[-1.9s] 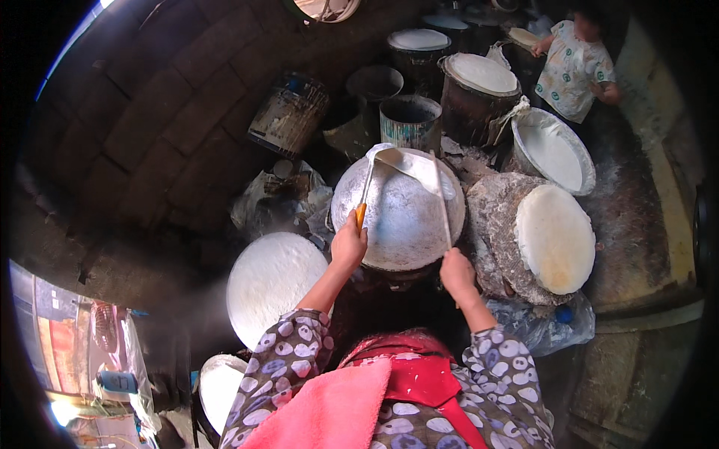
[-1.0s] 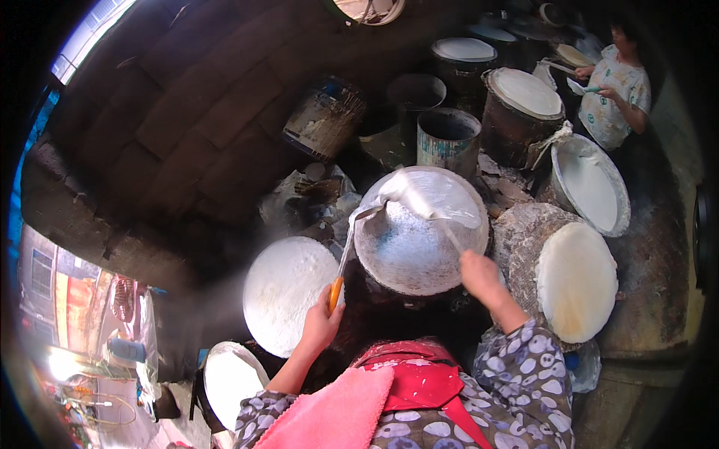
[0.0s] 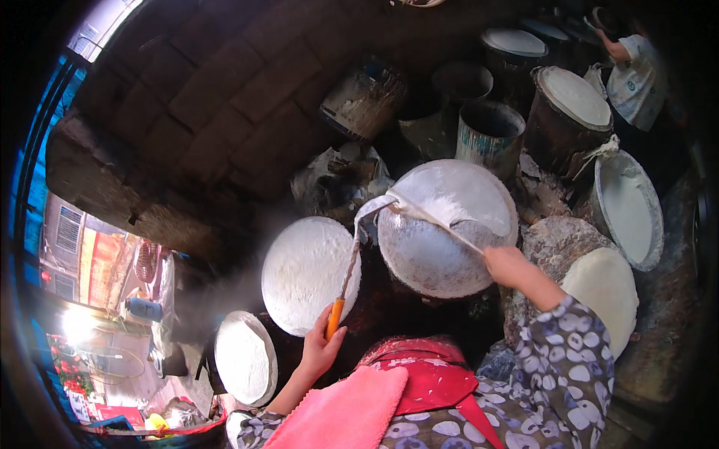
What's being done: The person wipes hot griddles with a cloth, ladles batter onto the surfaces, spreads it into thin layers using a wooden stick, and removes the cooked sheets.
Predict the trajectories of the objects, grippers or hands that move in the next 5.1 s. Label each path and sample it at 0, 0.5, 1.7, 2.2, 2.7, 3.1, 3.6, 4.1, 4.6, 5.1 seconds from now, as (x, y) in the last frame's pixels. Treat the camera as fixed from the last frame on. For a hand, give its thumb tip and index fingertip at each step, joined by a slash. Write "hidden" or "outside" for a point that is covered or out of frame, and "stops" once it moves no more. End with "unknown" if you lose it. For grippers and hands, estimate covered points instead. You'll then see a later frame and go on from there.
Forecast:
metal ladle with orange handle: (351, 267) (350, 264) (341, 266) (357, 264) (367, 267) (363, 269) (358, 272) (343, 272) (351, 269) (353, 271)
long flat wooden stick: (445, 228) (444, 238) (428, 294) (489, 279) (465, 275) (502, 247) (456, 249) (476, 237) (448, 260) (413, 269)
left hand: (344, 331)/(330, 306) (351, 314)/(345, 293) (326, 309)/(338, 303) (339, 305)/(353, 306) (350, 305)/(362, 307) unknown
right hand: (489, 261)/(493, 261) (493, 263)/(499, 262) (441, 342)/(443, 344) (483, 331)/(484, 333) (486, 323)/(489, 324) (502, 275)/(505, 279) (471, 299)/(475, 302) (473, 291)/(477, 294) (457, 298)/(461, 299) (423, 312)/(429, 316)

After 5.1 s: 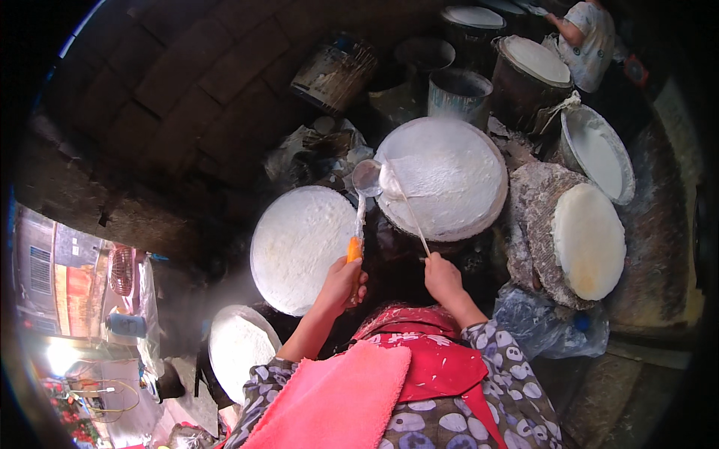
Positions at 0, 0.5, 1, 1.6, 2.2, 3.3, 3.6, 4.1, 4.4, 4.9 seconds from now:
metal ladle with orange handle: (359, 224) (357, 228) (335, 223) (242, 336) (261, 439) outside outside (273, 404) (280, 398) (283, 421)
long flat wooden stick: (413, 220) (405, 226) (460, 176) (397, 230) (360, 314) (206, 315) (229, 239) (613, 146) (538, 245) (450, 259)
thin round cooked sheet: (242, 356) (242, 356) (242, 356) (242, 356) (242, 356) (237, 365) (274, 322) (667, 253) (597, 248) (580, 250)
left hand: (358, 259)/(362, 260) (350, 267)/(364, 266) (317, 270)/(344, 259) (264, 382)/(276, 363) outside outside outside (278, 430)/(290, 423) (281, 427)/(295, 418) (306, 442)/(313, 431)
right hand: (432, 260)/(437, 265) (415, 261)/(420, 267) (468, 220)/(472, 225) (442, 262)/(451, 261) (409, 322)/(418, 317) (241, 325)/(249, 320) (308, 288)/(320, 290) (684, 228)/(684, 227) (582, 275)/(584, 268) (500, 297)/(498, 293)

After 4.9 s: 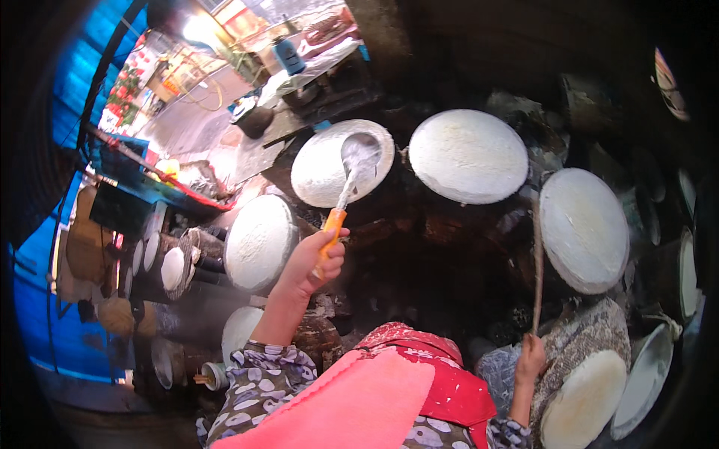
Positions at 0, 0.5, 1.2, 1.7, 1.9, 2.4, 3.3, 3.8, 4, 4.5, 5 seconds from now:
metal ladle with orange handle: (344, 199) (322, 168) (355, 159) (317, 154) (306, 160) (288, 182) (278, 218) (275, 222) (278, 222) (317, 234) (274, 234)
long flat wooden stick: (538, 275) (432, 219) (392, 186) (371, 163) (355, 151) (351, 151) (340, 171) (347, 157) (334, 173) (403, 203) (374, 208)
left hand: (332, 230)/(346, 233) (309, 188)/(324, 188) (348, 193)/(343, 180) (321, 184)/(310, 173) (312, 190)/(300, 180) (298, 213)/(285, 207) (289, 243)/(289, 246) (291, 246)/(292, 248) (291, 246)/(292, 248) (317, 270)/(310, 264) (282, 264)/(287, 261)
right hand: (529, 338)/(529, 336) (435, 257)/(434, 272) (389, 215)/(394, 209) (378, 195)/(382, 191) (370, 181)/(373, 179) (375, 178)/(377, 177) (378, 171)/(379, 172) (383, 156)/(384, 157) (379, 164)/(380, 165) (454, 219)/(455, 214) (392, 239)/(394, 248)

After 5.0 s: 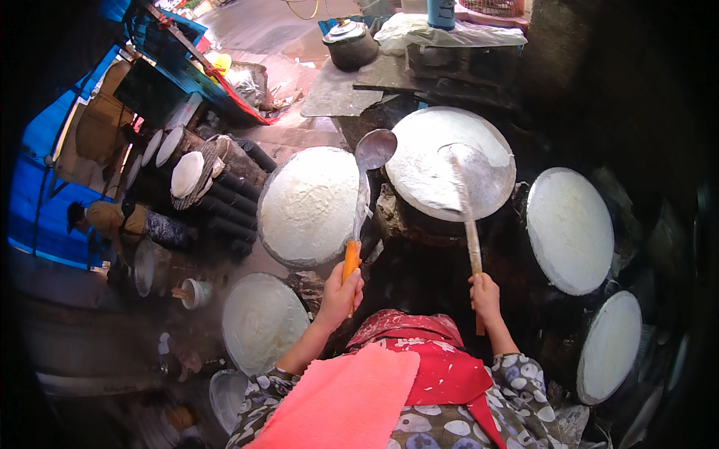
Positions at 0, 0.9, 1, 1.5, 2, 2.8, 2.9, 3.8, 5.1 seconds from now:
metal ladle with orange handle: (357, 224) (384, 208) (393, 204) (408, 205) (395, 211) (380, 212) (382, 209) (395, 203) (238, 272)
long flat wooden stick: (471, 233) (471, 237) (506, 222) (512, 185) (483, 194) (475, 181) (480, 165) (452, 202) hidden
left hand: (357, 271)/(361, 264) (369, 251)/(383, 249) (378, 245)/(392, 245) (391, 249)/(404, 247) (376, 252)/(392, 250) (370, 251)/(380, 250) (373, 247)/(381, 247) (393, 237)/(393, 240) (246, 306)/(257, 293)
right hand: (474, 279)/(470, 286) (491, 281)/(491, 288) (511, 263)/(508, 271) (512, 212)/(510, 221) (484, 244)/(486, 247) (490, 221)/(490, 223) (497, 211)/(497, 211) (458, 248)/(461, 253) (473, 228)/(478, 229)

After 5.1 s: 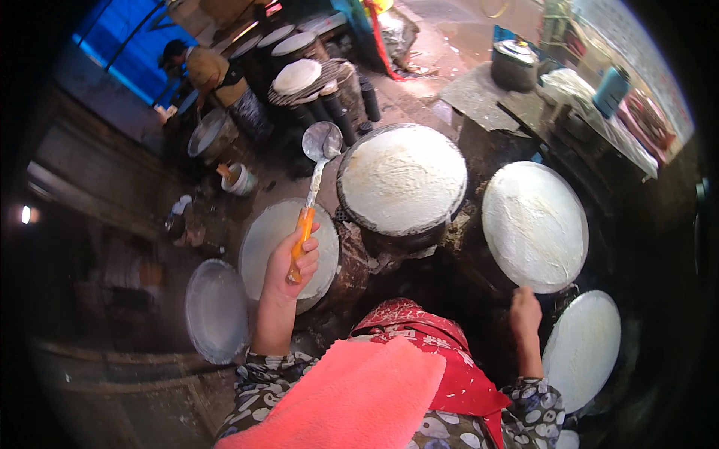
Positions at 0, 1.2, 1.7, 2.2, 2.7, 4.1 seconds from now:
metal ladle with orange handle: (311, 196) (290, 229) (264, 280) (247, 315) (250, 291) (299, 282)
long flat wooden stick: hidden (473, 278) (478, 252) (464, 244) (433, 249) (450, 273)
left hand: (298, 230)/(316, 226) (280, 259)/(294, 255) (266, 312)/(279, 303) (255, 344)/(264, 333) (254, 324)/(266, 313) (289, 322)/(307, 314)
right hand: (519, 292)/(521, 296) (496, 336)/(507, 338) (532, 284)/(543, 279) (518, 273)/(527, 269) (469, 279)/(482, 280) (481, 324)/(495, 326)

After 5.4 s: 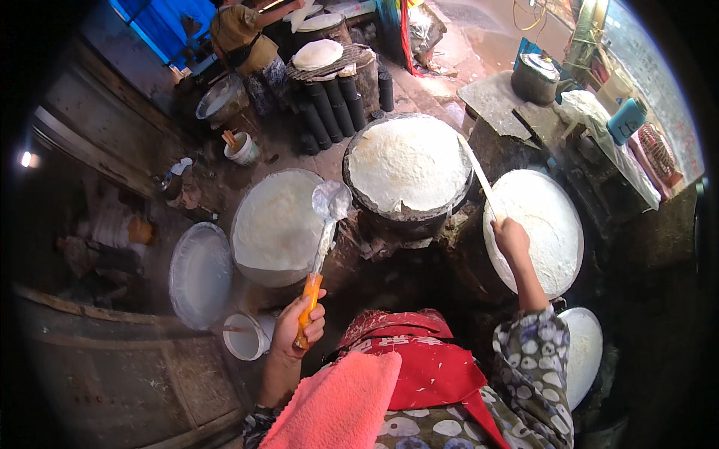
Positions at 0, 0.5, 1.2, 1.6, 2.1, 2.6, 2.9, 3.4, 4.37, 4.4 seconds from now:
metal ladle with orange handle: (320, 258) (278, 262) (255, 222) (373, 261) (453, 384) (443, 393) (423, 352) (237, 285) (214, 311) (211, 310)
long flat wooden stick: (483, 185) (464, 138) (506, 133) outside hidden outside outside (365, 361) (304, 323) (303, 322)
thin round cooked sheet: (409, 165) (406, 164) (372, 149) outside outside outside outside hidden hidden hidden
left hand: (304, 298)/(323, 292) (266, 303)/(283, 297) (238, 255)/(252, 254) (326, 268)/(341, 280) (418, 366)/(421, 379) (411, 379)/(412, 391) (372, 352)/(384, 358) (230, 318)/(239, 319) (213, 324)/(218, 329) (211, 323)/(215, 327)
right hand: (493, 222)/(504, 233) (460, 176)/(461, 179) (445, 187)/(443, 191) outside unknown

